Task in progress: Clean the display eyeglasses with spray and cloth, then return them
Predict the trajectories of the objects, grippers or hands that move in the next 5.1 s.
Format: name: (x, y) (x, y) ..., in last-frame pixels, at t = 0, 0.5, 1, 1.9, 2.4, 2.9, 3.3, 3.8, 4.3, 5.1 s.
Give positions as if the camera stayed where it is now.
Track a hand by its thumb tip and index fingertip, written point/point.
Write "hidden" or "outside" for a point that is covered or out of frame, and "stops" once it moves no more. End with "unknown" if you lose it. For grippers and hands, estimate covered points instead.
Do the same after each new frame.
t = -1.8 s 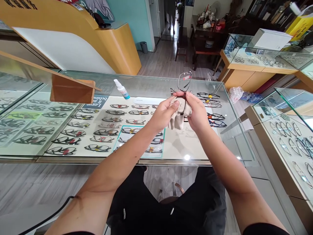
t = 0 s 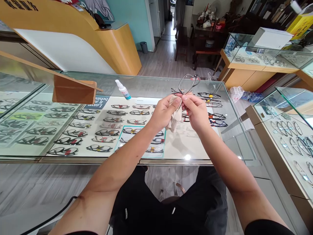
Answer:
dark thin-rimmed eyeglasses: (184, 93) (183, 94) (183, 95) (192, 91) (181, 101) (179, 105) (173, 85) hidden hidden hidden
beige cleaning cloth: (177, 113) (176, 113) (173, 114) (165, 108) (134, 114) stops
left hand: (182, 100)/(184, 101) (180, 98)/(182, 102) (182, 100)/(183, 101) (168, 87)/(166, 102) (160, 102)/(159, 96) (175, 115)/(173, 97) (167, 100)/(159, 78) unknown
right hand: (183, 97)/(180, 103) (182, 98)/(180, 104) (182, 98)/(180, 102) (193, 89)/(188, 94) (184, 98)/(182, 107) (186, 98)/(181, 111) (185, 101)/(194, 84) unknown

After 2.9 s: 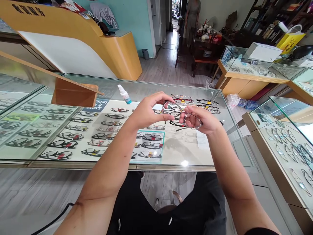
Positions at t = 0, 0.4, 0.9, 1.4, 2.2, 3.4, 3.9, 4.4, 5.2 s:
dark thin-rimmed eyeglasses: (180, 111) (175, 92) hidden hidden hidden hidden (180, 89) (175, 102) (176, 102)
left hand: (176, 120)/(174, 103) (169, 106)/(162, 85) unknown
right hand: (186, 105)/(182, 116) (186, 107)/(195, 92) unknown

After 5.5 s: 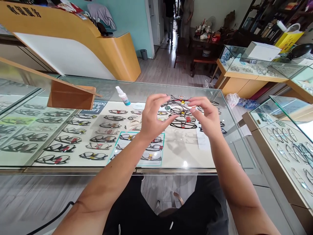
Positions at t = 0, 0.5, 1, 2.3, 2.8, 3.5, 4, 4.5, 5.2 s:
dark thin-rimmed eyeglasses: (179, 108) (178, 111) (180, 106) hidden (215, 115) (213, 116) stops
clear-framed eyeglasses with orange tag: hidden hidden hidden hidden hidden (209, 108) (210, 106) (184, 99) (176, 105)
left hand: (180, 120)/(170, 98) (180, 121)/(173, 101) (180, 113)/(175, 113) (211, 110)/(210, 109) (212, 114)/(211, 114) (210, 111)/(208, 109) (218, 106)/(214, 105) (186, 101)/(180, 101) (176, 108)/(174, 109)
right hand: (191, 109)/(189, 107) (185, 114)/(184, 115) (186, 110)/(185, 112) (195, 153)/(202, 155) (199, 152)/(200, 154) (197, 153)/(197, 153) (197, 153)/(196, 153) (192, 128)/(195, 131) (178, 113)/(179, 116)

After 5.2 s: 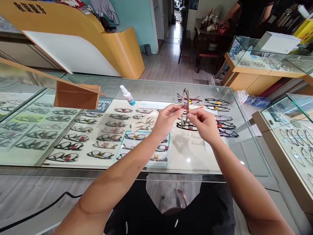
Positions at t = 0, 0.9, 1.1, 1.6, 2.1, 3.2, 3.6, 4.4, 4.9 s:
clear-framed eyeglasses with orange tag: (185, 106) (190, 109) (190, 107) (188, 104) (165, 88) (191, 110) (189, 111) (192, 109) (184, 114)
small white spray bottle: (128, 95) (128, 95) (128, 95) (128, 95) (128, 95) (127, 94) (127, 94) (168, 113) (171, 119)
left hand: (185, 110)/(183, 111) (187, 111)/(184, 113) (190, 114)/(186, 116) (185, 110)/(183, 111) (169, 96)/(165, 99) (142, 92)/(133, 83) (136, 97)/(127, 91) (164, 94)/(173, 117) (177, 106)/(176, 119)
right hand: (188, 115)/(187, 118) (202, 107)/(206, 105) (192, 110)/(193, 109) (199, 113)/(203, 99) (201, 111)/(199, 112) (188, 117)/(183, 111) (187, 118)/(182, 115) (189, 116)/(184, 116) (185, 122)/(177, 124)

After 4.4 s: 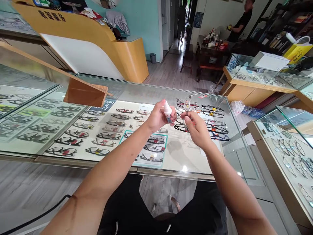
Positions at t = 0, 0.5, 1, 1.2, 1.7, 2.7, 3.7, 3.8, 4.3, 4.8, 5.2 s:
beige cleaning cloth: (148, 122) (148, 122) (148, 122) (148, 122) (148, 122) (151, 121) (166, 112) (169, 111) (180, 113) (185, 114) (189, 115)
clear-framed eyeglasses with orange tag: (188, 111) (181, 115) (191, 111) (191, 111) (194, 110) (194, 109) (190, 111) (190, 112) (184, 117) (182, 121) (181, 121)
small white spray bottle: (167, 111) (169, 117) (174, 122) (173, 121) (133, 96) (138, 99) stops
left hand: (165, 96)/(171, 117) (175, 107)/(174, 119) (183, 117)/(177, 125) (181, 114)/(176, 123) (140, 98)/(137, 96) (155, 113)/(153, 109) (162, 96)/(154, 103) (166, 97)/(157, 104) (170, 103)/(170, 111) (180, 107)/(173, 105) (183, 111)/(177, 116)
right hand: (185, 117)/(181, 117) (181, 121)/(175, 123) (191, 113)/(184, 114) (191, 113)/(184, 114) (193, 112)/(186, 113) (193, 112)/(187, 113) (190, 114)/(183, 118) (189, 115)/(181, 118) (182, 120)/(176, 122) (180, 123)/(175, 128) (181, 123)/(175, 128)

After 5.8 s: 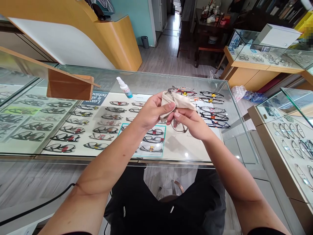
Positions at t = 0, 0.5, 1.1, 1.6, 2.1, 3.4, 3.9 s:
left hand: (177, 105)/(173, 105) (172, 102)/(172, 105) (170, 96)/(170, 105) (172, 98)/(166, 105) (178, 105)/(171, 106) (179, 105)/(172, 104) (179, 104)/(174, 101)
right hand: (173, 114)/(169, 123) (176, 111)/(172, 121) (176, 111)/(172, 122) (174, 111)/(171, 123) (175, 111)/(171, 123) (176, 109)/(173, 122) (176, 108)/(173, 119)

